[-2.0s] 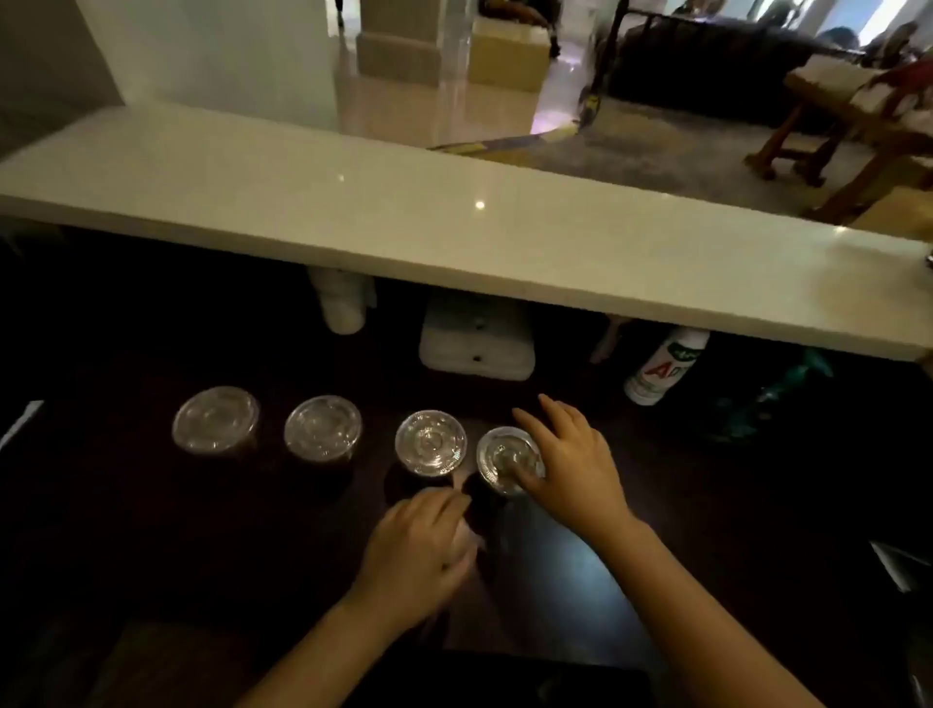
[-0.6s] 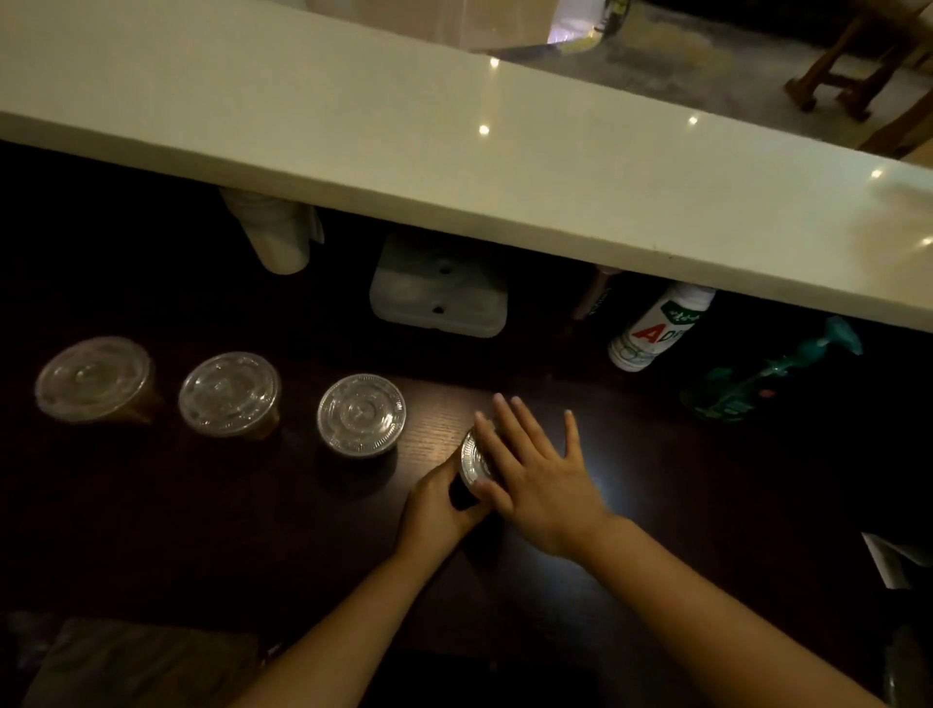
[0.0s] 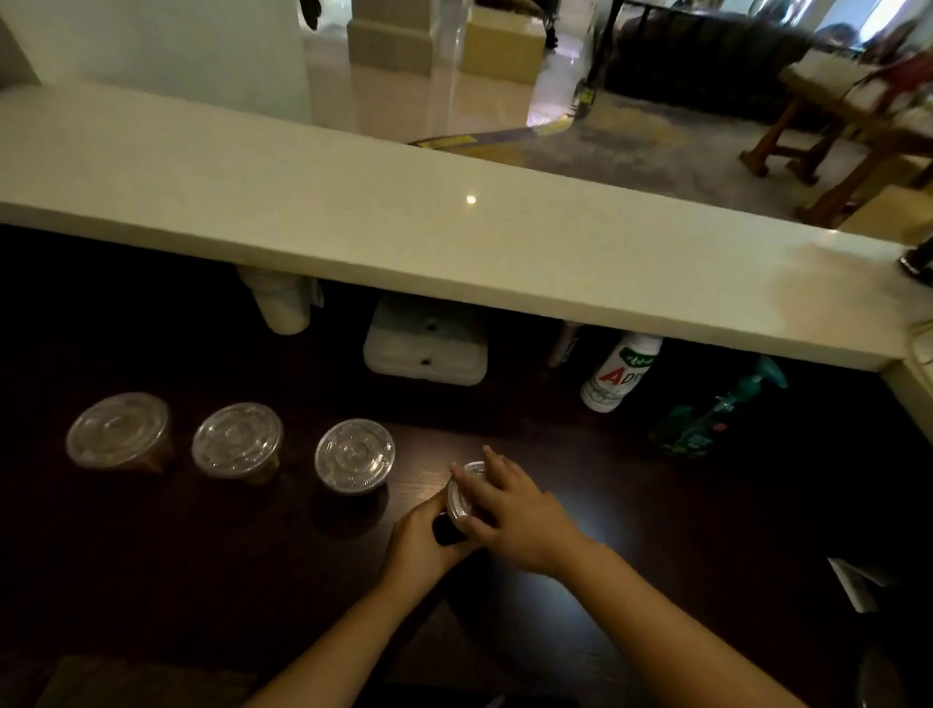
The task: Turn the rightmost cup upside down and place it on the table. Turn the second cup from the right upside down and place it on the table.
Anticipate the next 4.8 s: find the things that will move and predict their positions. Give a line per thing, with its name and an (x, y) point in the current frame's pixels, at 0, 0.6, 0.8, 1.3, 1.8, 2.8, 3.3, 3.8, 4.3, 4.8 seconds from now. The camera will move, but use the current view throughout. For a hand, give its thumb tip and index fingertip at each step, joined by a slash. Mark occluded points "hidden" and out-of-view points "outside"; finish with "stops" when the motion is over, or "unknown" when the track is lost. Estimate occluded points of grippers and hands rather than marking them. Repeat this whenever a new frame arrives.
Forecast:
lidded plastic cup of dark green drink: (469, 504) (491, 386) (500, 340) (497, 335) (500, 367) (483, 468) (485, 483) (489, 484) (469, 478) (469, 478)
left hand: (486, 538)/(476, 497) (476, 424)/(449, 361) (478, 351)/(473, 277) (514, 312)/(540, 254) (463, 389)/(478, 302) (483, 514)/(469, 466) (492, 518)/(474, 474) (475, 544)/(472, 487) (365, 509)/(342, 454) (365, 494)/(348, 463)
right hand: (457, 519)/(453, 458) (535, 371)/(514, 337) (550, 355)/(518, 340) (513, 368)/(495, 357) (526, 381)/(526, 358) (498, 500)/(484, 474) (498, 521)/(482, 494) (496, 521)/(485, 497) (322, 460)/(324, 402) (322, 467)/(327, 417)

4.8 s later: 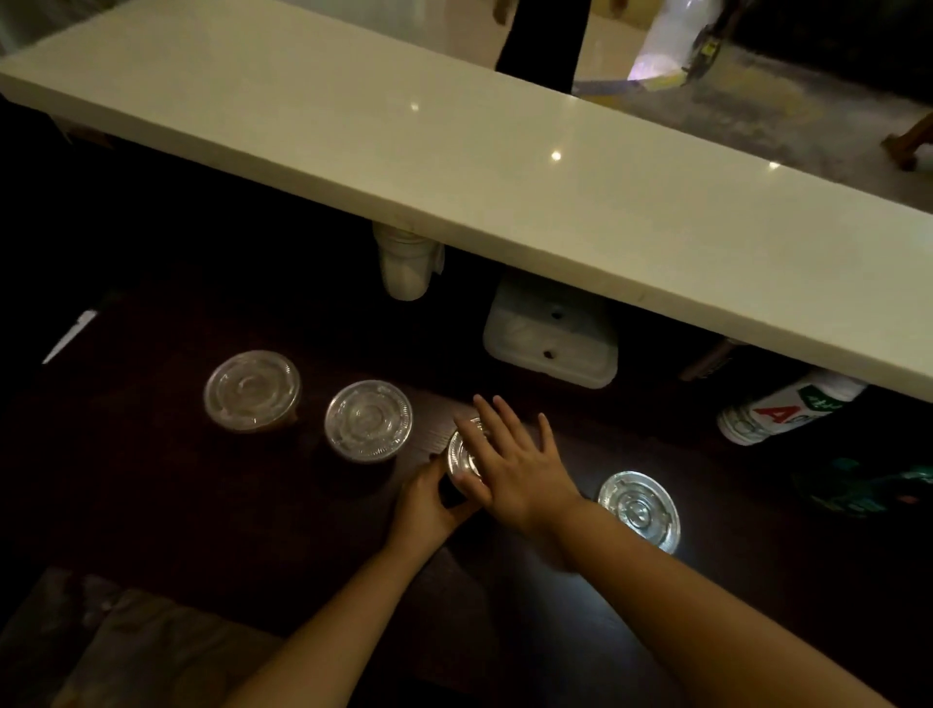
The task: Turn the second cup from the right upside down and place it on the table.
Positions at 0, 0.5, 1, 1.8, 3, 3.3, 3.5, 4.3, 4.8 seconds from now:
lidded plastic cup of reddish drink: (469, 463) (477, 489) (506, 481) (547, 340) (553, 303) (548, 351) (534, 352) (514, 469) (513, 470)
left hand: (483, 495)/(466, 457) (496, 520)/(468, 468) (492, 525)/(471, 457) (532, 343)/(556, 224) (510, 349)/(525, 241) (532, 400)/(525, 320) (534, 419)/(510, 331) (508, 511)/(501, 456) (481, 514)/(482, 475)
right hand: (455, 468)/(457, 410) (473, 517)/(470, 461) (503, 503)/(506, 437) (617, 354)/(552, 336) (586, 327)/(583, 304) (573, 351)/(574, 310) (556, 390)/(549, 357) (522, 548)/(508, 483) (503, 510)/(512, 497)

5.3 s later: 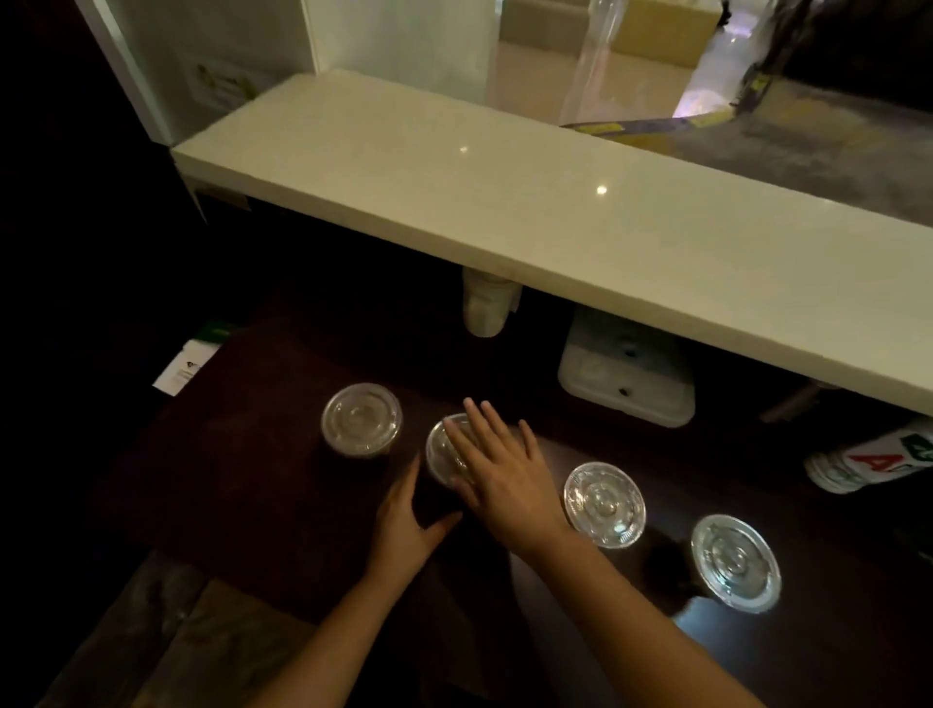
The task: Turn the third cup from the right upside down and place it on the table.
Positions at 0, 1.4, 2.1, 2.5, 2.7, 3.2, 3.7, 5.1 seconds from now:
lidded plastic cup of light orange drink: (453, 454) (461, 456) (454, 410) (455, 385) (456, 375) (477, 369) (468, 390) (473, 468)
left hand: (460, 516)/(427, 457) (471, 493)/(455, 451) (460, 438)/(436, 385) (477, 370)/(483, 317) (497, 355)/(504, 309) (517, 358)/(534, 306) (464, 434)/(457, 370) (477, 507)/(468, 461)
right hand: (453, 472)/(448, 416) (455, 493)/(461, 421) (510, 409)/(483, 405) (494, 407)/(471, 403) (491, 401)/(471, 401) (504, 396)/(479, 393) (506, 402)/(511, 370) (481, 515)/(469, 484)

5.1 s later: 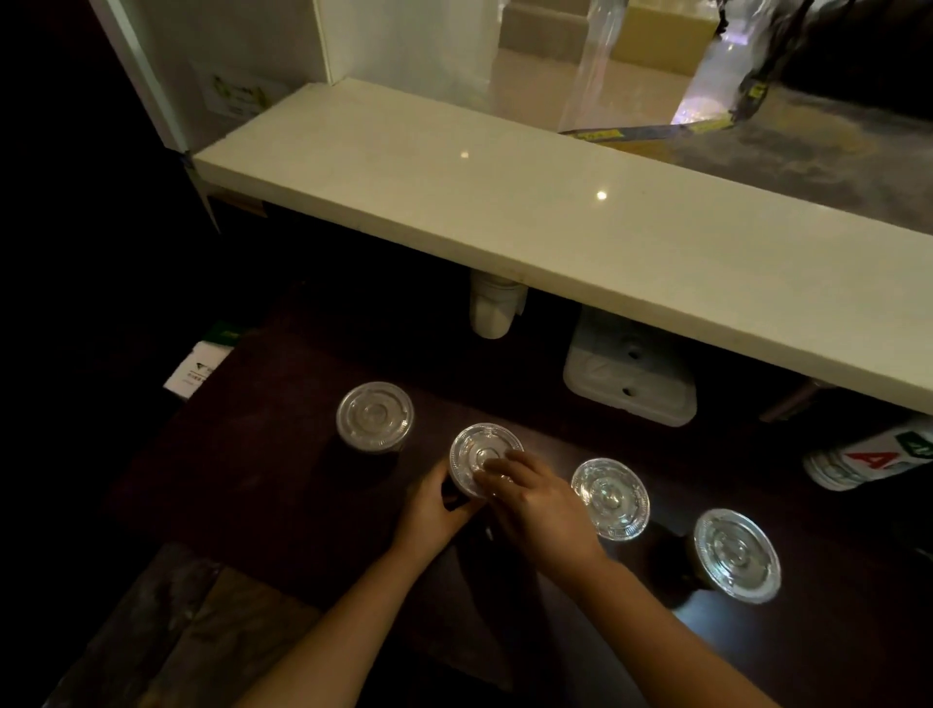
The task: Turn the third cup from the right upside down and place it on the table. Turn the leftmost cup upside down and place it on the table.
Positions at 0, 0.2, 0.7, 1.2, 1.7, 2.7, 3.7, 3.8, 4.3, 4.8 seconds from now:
lidded plastic cup of brown drink: (376, 419) (376, 419) (364, 420) (363, 420) (375, 418) (287, 273) (305, 181) (303, 193) (309, 264) (363, 400)
left hand: (486, 502)/(477, 457) (453, 512)/(450, 473) (383, 466)/(372, 422) (380, 450)/(374, 414) (381, 454)/(375, 421) (264, 270)/(268, 201) (305, 147)/(344, 96) (302, 159)/(338, 110) (325, 322)/(326, 252) (374, 444)/(361, 400)
right hand: (492, 509)/(479, 478) (492, 499)/(486, 479) (351, 419)/(364, 360) (349, 421)/(373, 374) (348, 425)/(354, 388) (340, 277)/(310, 285) (352, 218)/(325, 214) (351, 225)/(323, 225) (306, 247)/(320, 238) (346, 433)/(353, 399)

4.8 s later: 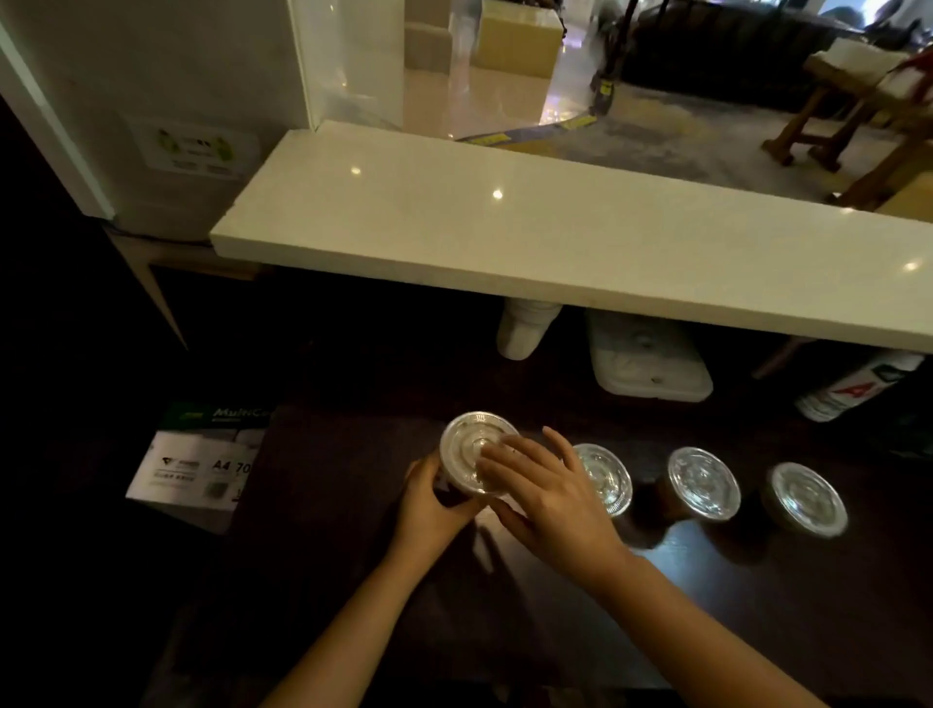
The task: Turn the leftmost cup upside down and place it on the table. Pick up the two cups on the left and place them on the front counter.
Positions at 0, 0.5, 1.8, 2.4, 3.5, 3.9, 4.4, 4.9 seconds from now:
lidded plastic cup of light orange drink: (602, 480) (602, 480) (602, 480) (600, 456) (662, 161) (633, 190) (626, 188) (622, 190)
lidded plastic cup of brown drink: (477, 457) (492, 483) (487, 485) (501, 455) (571, 139) (549, 176) stops
left hand: (491, 497)/(465, 457) (502, 522)/(483, 479) (497, 530)/(464, 497) (513, 498)/(489, 468) (580, 181)/(549, 140) (561, 212)/(530, 176) (555, 214)/(525, 179) (550, 225)/(528, 214)
right hand: (488, 497)/(478, 460) (516, 540)/(494, 486) (574, 537)/(607, 491) (569, 485)/(604, 454) (642, 182)/(671, 158) (618, 206)/(643, 187) (611, 213)/(637, 183) (655, 240)/(663, 226)

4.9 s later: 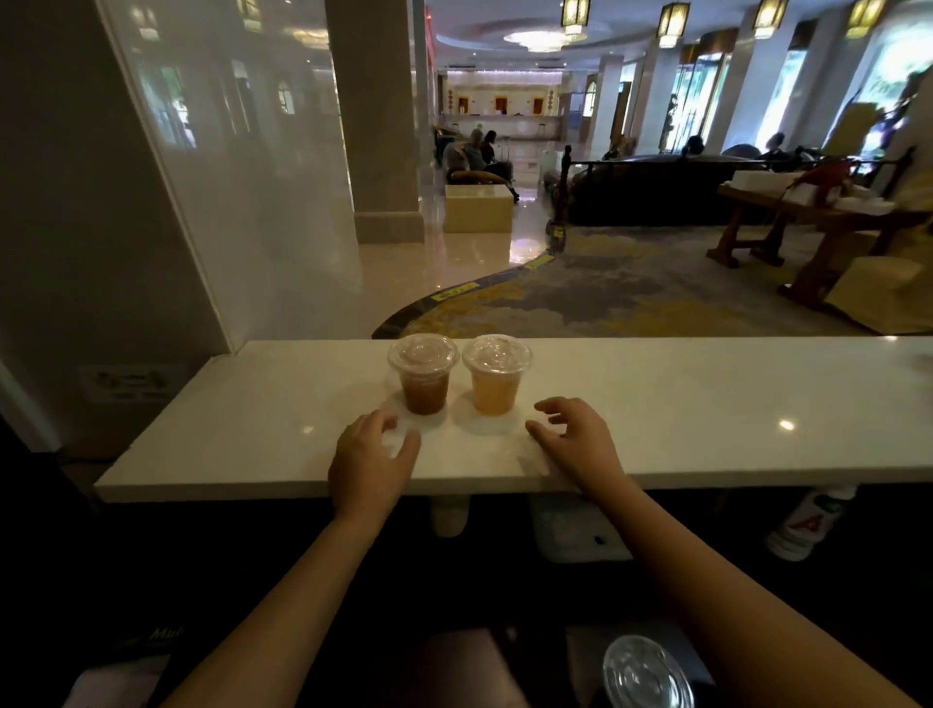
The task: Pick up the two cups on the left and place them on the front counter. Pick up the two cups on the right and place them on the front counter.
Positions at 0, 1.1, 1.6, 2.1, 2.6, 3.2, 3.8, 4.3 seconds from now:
lidded plastic cup of dark green drink: (777, 699) (777, 699) (774, 702) (774, 627) (743, 420) (673, 405) (652, 394) (642, 375)
lidded plastic cup of reddish drink: (646, 677) (646, 677) (648, 695) (662, 630) (640, 418) (595, 401) (579, 392) (573, 376)
left hand: (415, 428)/(399, 416) outside/(623, 683) outside/(619, 673) (678, 687)/(636, 609) (657, 449)/(618, 375) (610, 424)/(557, 360) (598, 421)/(561, 399) (592, 402)/(556, 384)
right hand: (525, 421)/(535, 403) outside/(797, 705) outside/(788, 693) (750, 671)/(795, 617) (719, 444)/(767, 388) (651, 424)/(689, 380) (645, 425)/(668, 393) (632, 405)/(655, 379)

